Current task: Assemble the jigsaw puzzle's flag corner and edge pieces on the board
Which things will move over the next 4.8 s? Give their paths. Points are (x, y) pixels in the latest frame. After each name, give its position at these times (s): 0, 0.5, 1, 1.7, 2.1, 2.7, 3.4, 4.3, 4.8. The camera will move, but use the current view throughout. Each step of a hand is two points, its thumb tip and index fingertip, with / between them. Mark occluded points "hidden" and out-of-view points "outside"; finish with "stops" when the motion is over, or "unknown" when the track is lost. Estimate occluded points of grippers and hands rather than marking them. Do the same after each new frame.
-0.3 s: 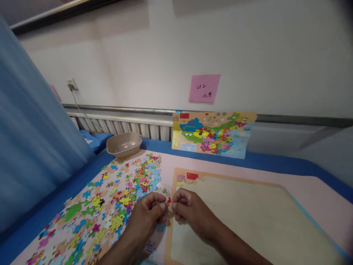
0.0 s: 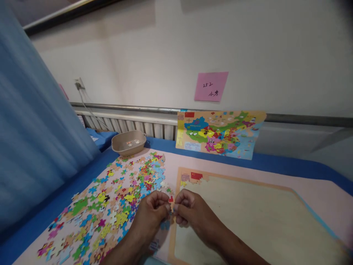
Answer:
red and tan flag puzzle piece: (172, 201) (170, 201) (171, 202) (206, 182) stops
left hand: (173, 206)/(168, 202) (172, 203)/(165, 200) (172, 205)/(167, 202) (176, 215)/(175, 221) (179, 218)/(177, 223) (176, 217)/(176, 223) stops
right hand: (175, 208)/(175, 204) (176, 212)/(171, 203) (175, 215)/(170, 206) (209, 185)/(207, 185) (208, 185)/(207, 186) (211, 187)/(204, 186) (209, 185)/(204, 186) (205, 183)/(202, 185) (213, 181)/(209, 182)

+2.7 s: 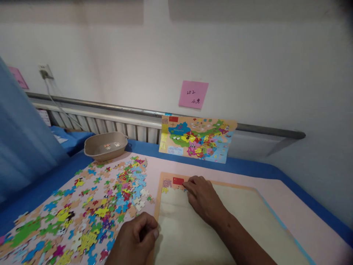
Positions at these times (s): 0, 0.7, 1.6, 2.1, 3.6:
left hand: (155, 229)/(155, 236) (156, 228)/(156, 235) (156, 229)/(157, 237) (155, 229)/(155, 236) (157, 240)/(161, 248)

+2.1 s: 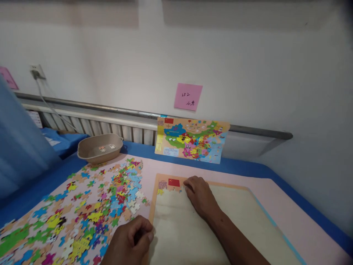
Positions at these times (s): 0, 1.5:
left hand: (149, 231)/(150, 238) (152, 242)/(155, 251)

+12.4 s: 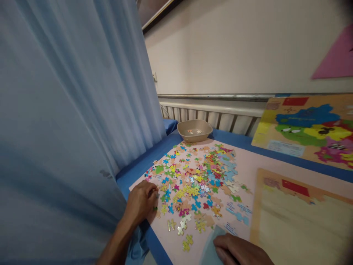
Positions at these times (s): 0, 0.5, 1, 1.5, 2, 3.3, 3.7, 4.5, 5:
yellow and orange puzzle piece: hidden hidden (165, 186) (165, 184) (178, 193) (216, 205) (235, 213) (229, 209) (187, 207)
left hand: (153, 191)/(156, 192) (157, 188)/(161, 189) (160, 186)/(162, 187) (160, 182)/(162, 185) (177, 189)/(175, 192) (217, 201)/(208, 205) (235, 206)/(228, 209) (228, 204)/(220, 200) (183, 204)/(186, 205)

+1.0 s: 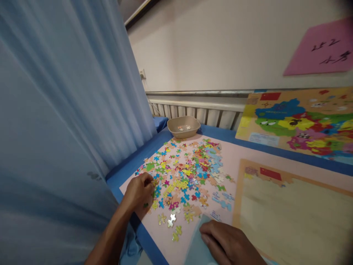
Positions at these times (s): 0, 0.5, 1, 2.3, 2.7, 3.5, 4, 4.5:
yellow and orange puzzle piece: (156, 183) (155, 181) (167, 188) (202, 196) (219, 201) (214, 198) (177, 201) hidden
left hand: (151, 183)/(152, 184) (151, 180)/(153, 182) (167, 184)/(165, 188) (203, 192)/(196, 196) (219, 195)/(214, 199) (212, 194)/(206, 191) (173, 198)/(176, 198) (156, 206)/(159, 209)
right hand: (203, 233)/(200, 241) (202, 231)/(201, 242) (203, 236)/(199, 239) (216, 213)/(213, 203) (215, 201)/(216, 203) (216, 201)/(216, 204) (200, 238)/(201, 250) (201, 240)/(194, 240)

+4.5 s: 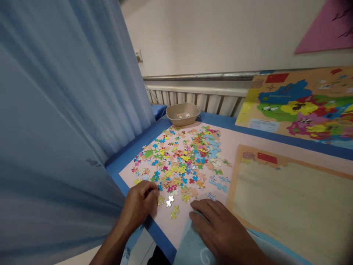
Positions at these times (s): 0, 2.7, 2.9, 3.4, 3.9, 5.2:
yellow puzzle piece: (137, 181) (146, 183) (168, 184) (224, 181) (225, 177) (222, 184)
left hand: (155, 189)/(158, 191) (141, 186)/(138, 188) (171, 185)/(167, 188) (221, 177)/(222, 179) (227, 176)/(222, 174) (145, 180)/(149, 180)
right hand: (197, 216)/(190, 216) (196, 217)/(191, 222) (203, 206)/(196, 194) (227, 188)/(220, 178) (225, 179)/(225, 178) (223, 181)/(222, 180)

